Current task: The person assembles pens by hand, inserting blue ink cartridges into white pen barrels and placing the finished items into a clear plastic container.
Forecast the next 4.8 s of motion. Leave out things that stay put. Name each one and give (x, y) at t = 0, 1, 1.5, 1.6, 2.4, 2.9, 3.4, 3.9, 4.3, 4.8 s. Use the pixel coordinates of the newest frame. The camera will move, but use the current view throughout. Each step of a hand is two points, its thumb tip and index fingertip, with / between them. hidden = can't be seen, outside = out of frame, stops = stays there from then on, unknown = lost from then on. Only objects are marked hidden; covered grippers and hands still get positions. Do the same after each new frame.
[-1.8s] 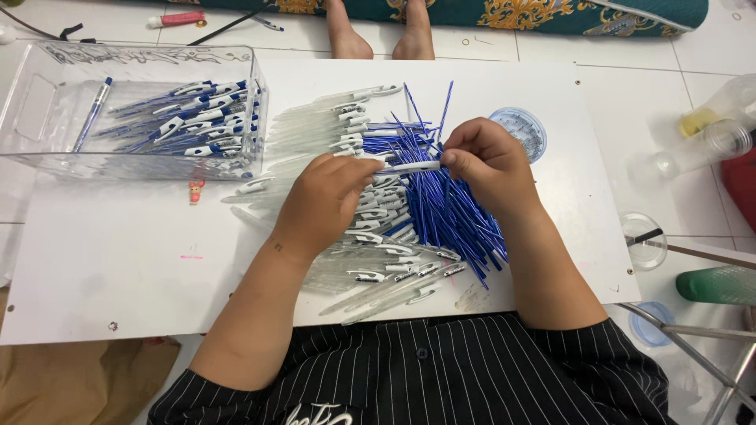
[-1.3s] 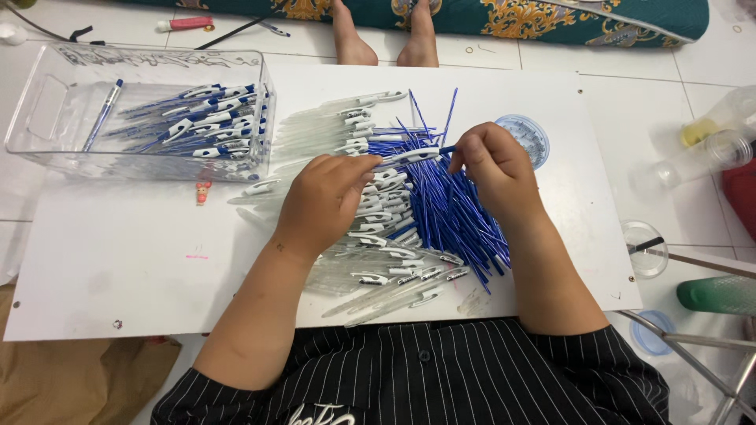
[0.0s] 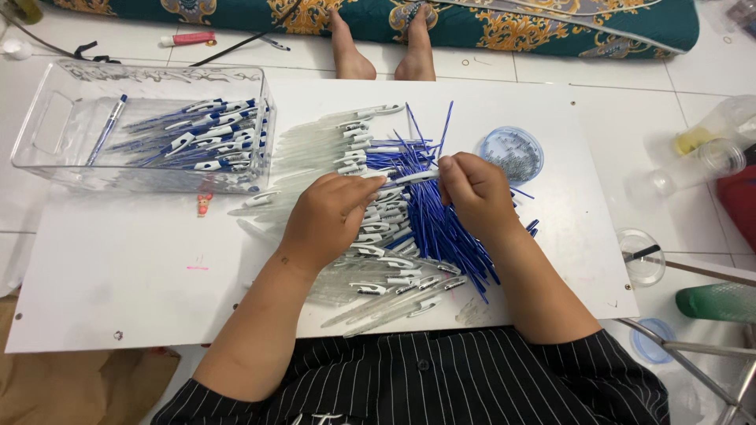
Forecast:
clear pen barrel with white clip: hidden (288, 250) (286, 248) (286, 248) (277, 217) (393, 178) (400, 169) (397, 176) (362, 138) (374, 157)
left hand: (371, 193)/(386, 179) (263, 239)/(277, 235) (264, 244)/(272, 240) (262, 245)/(270, 240) (243, 234)/(252, 215) (368, 188)/(378, 176) (377, 178)/(384, 168) (377, 187)/(384, 176) (343, 165)/(346, 156) (351, 171)/(353, 163)
right hand: (444, 156)/(442, 197) (505, 132)/(503, 132) (517, 146)/(519, 141) (513, 144)/(516, 138) (520, 130)/(517, 131) (460, 165)/(459, 159) (473, 153)/(468, 151) (444, 166)/(442, 161) (480, 169)/(479, 163) (494, 177)/(488, 169)

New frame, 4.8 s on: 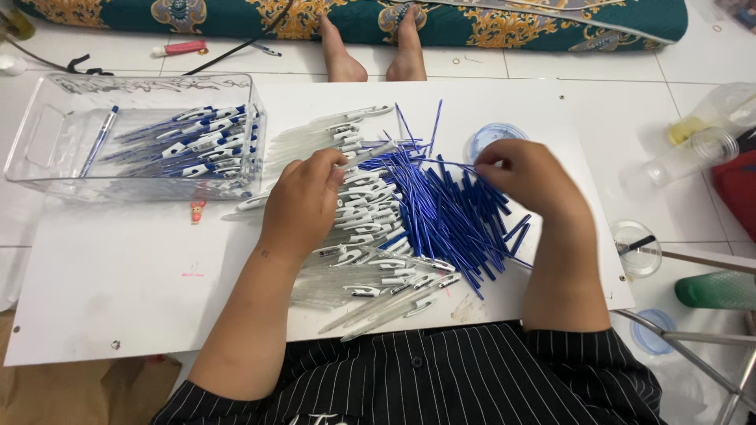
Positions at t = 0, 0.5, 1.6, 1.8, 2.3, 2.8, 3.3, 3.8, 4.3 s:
clear pen barrel with white clip: (360, 157) (366, 166) (367, 164) (367, 162) (377, 172) (383, 172) (386, 176) (236, 136) hidden
thin blue ink cartridge: (455, 163) (455, 150) (367, 164) (367, 162) (373, 173) (376, 173) (379, 177) (234, 138) hidden
short dark blue pen plunger: hidden hidden (440, 153) (454, 144) (426, 167) (435, 164) (361, 137) (280, 106) hidden
left hand: (338, 171)/(340, 163) (342, 174)/(350, 166) (348, 176)/(350, 167) (347, 175)/(350, 166) (356, 181)/(360, 172) (359, 183)/(366, 177) (360, 184)/(368, 184) (226, 151)/(226, 138) (205, 177)/(202, 158)
right hand: (482, 172)/(477, 165) (498, 147)/(493, 141) (446, 158)/(448, 156) (462, 142)/(455, 141) (433, 168)/(431, 164) (445, 161)/(442, 152) (431, 163)/(427, 168) (493, 127)/(487, 124) (496, 130)/(492, 130)

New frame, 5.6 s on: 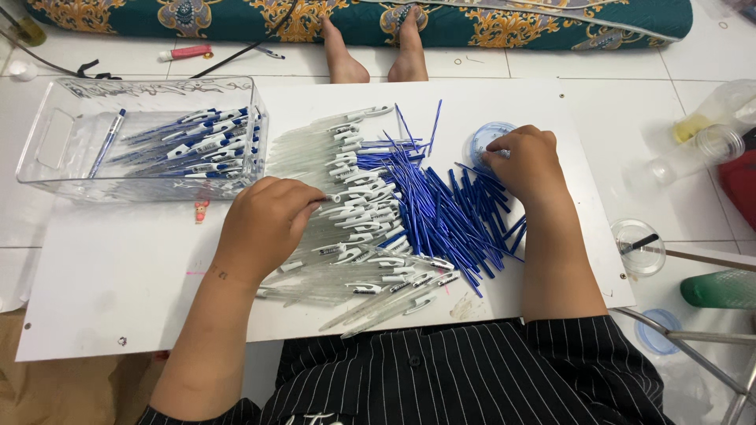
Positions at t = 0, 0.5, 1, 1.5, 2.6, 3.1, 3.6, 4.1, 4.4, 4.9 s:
clear pen barrel with white clip: (312, 199) (321, 194) (334, 170) (371, 189) (302, 154) (327, 157) (335, 159) (358, 190) stops
thin blue ink cartridge: hidden hidden hidden hidden hidden hidden (420, 166) (394, 182) stops
left hand: (314, 204)/(321, 197) (317, 199)/(323, 192) (331, 174)/(346, 160) (379, 195)/(386, 177) (308, 156)/(308, 131) (332, 162)/(333, 140) (340, 168)/(346, 145) (363, 192)/(380, 174) (362, 195)/(381, 176) (361, 193)/(375, 178)
right hand: (490, 156)/(493, 149) (497, 150)/(498, 143) (501, 122)/(501, 121) (412, 179)/(409, 177) (455, 140)/(453, 135) (416, 177)/(417, 172) (429, 158)/(426, 154) (406, 181)/(399, 178) (404, 183)/(399, 181) (411, 186)/(405, 182)

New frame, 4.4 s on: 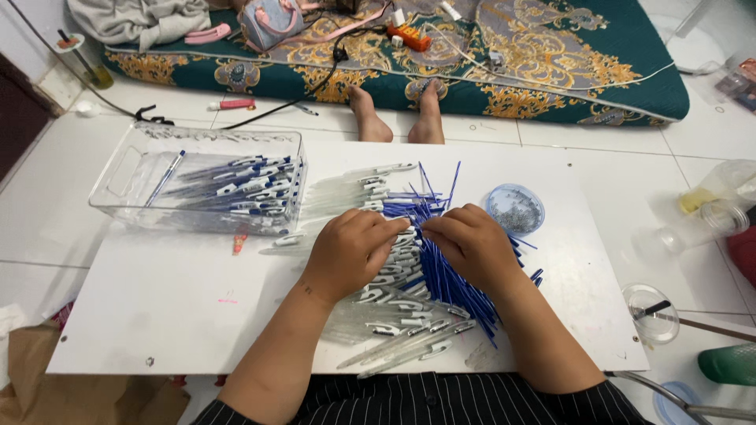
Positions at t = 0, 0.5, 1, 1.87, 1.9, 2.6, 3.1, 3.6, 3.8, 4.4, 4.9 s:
clear pen barrel with white clip: (387, 233) (385, 231) (386, 231) hidden hidden (380, 207) (390, 217) (386, 220) (389, 221) (397, 231) (395, 228)
short dark blue pen plunger: hidden hidden hidden hidden hidden (450, 220) (420, 220) (425, 218) (426, 219) hidden hidden
left hand: (391, 236)/(408, 221) (389, 235)/(402, 223) (388, 234)/(399, 222) (397, 238)/(405, 229) (393, 233)/(404, 223) (382, 214)/(386, 197) (392, 225)/(400, 205) (389, 227)/(390, 211) (389, 230)/(396, 214) (392, 238)/(403, 204) (389, 237)/(402, 205)
right hand: (428, 229)/(424, 226) (435, 232)/(430, 228) (437, 232)/(431, 227) (423, 241)/(422, 205) (430, 234)/(434, 197) (456, 224)/(459, 218) (426, 223)/(422, 218) (433, 221)/(434, 213) (433, 221)/(434, 214) (421, 233)/(418, 208) (430, 215)/(428, 225)

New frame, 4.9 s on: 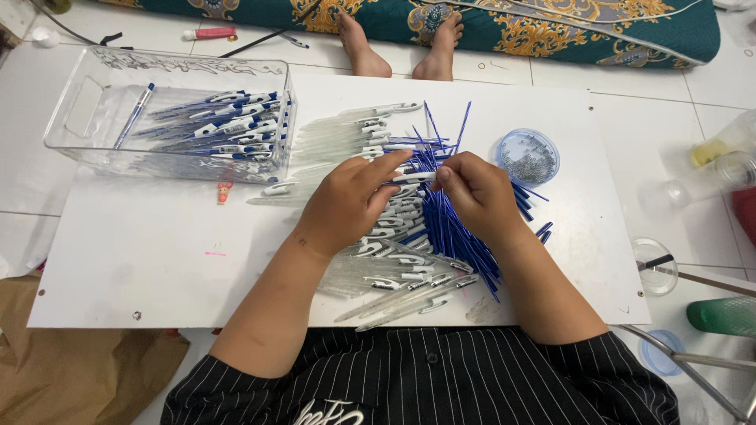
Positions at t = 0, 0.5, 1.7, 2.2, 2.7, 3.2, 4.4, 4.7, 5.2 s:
clear pen barrel with white clip: (399, 179) (403, 183) (325, 123) hidden hidden hidden hidden hidden hidden
clear pen barrel with white clip: hidden hidden hidden hidden hidden hidden (296, 283) (295, 240) (424, 124)
bunch of clear pen barrels: (397, 297) (397, 297) (397, 297) (397, 297) (398, 290) (400, 280) stops
left hand: (392, 189)/(408, 153) (395, 193)/(413, 163) (329, 133)/(325, 100) (249, 140)/(244, 107) (403, 313)/(421, 269) (398, 301)/(416, 262) (272, 290)/(282, 281) (289, 253)/(299, 236) (390, 144)/(399, 129)
right hand: (439, 165)/(436, 176) (441, 162)/(437, 196) (465, 149)/(465, 144) (465, 157)/(466, 153) (506, 139)/(508, 136) (556, 121)/(556, 123) (582, 134)/(582, 130) (533, 152)/(533, 147) (528, 158)/(532, 152)

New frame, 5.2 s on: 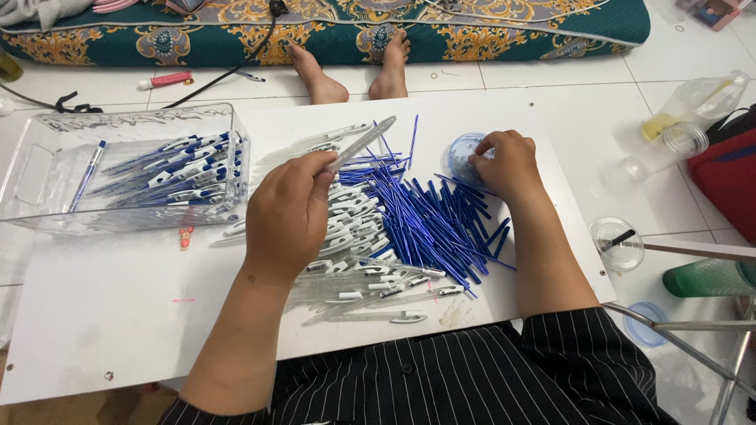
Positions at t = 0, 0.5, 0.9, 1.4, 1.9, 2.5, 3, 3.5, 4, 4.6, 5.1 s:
clear pen barrel with white clip: (354, 148) (338, 155) (339, 150) (345, 176) (342, 189) (342, 194) (323, 180) (327, 183) (339, 192) (342, 195) (347, 197)
thin blue ink cartridge: hidden hidden hidden hidden hidden hidden hidden hidden (422, 198) (458, 156) (417, 177)
left hand: (325, 171)/(332, 156) (318, 174)/(323, 161) (317, 175)/(322, 161) (332, 193)/(349, 174) (344, 194)/(346, 180) (349, 199)/(347, 189) (334, 187)/(323, 178) (336, 186)/(326, 178) (346, 194)/(345, 180) (353, 199)/(350, 183) (356, 201)/(354, 185)
right hand: (476, 160)/(479, 153) (479, 156)/(478, 148) (482, 159)/(476, 147) (439, 151)/(440, 147) (396, 174)/(394, 172) (385, 179)/(384, 175) (393, 198)/(405, 197) (399, 209)/(403, 211) (419, 190)/(398, 167) (437, 174)/(413, 172) (394, 183)/(380, 171)

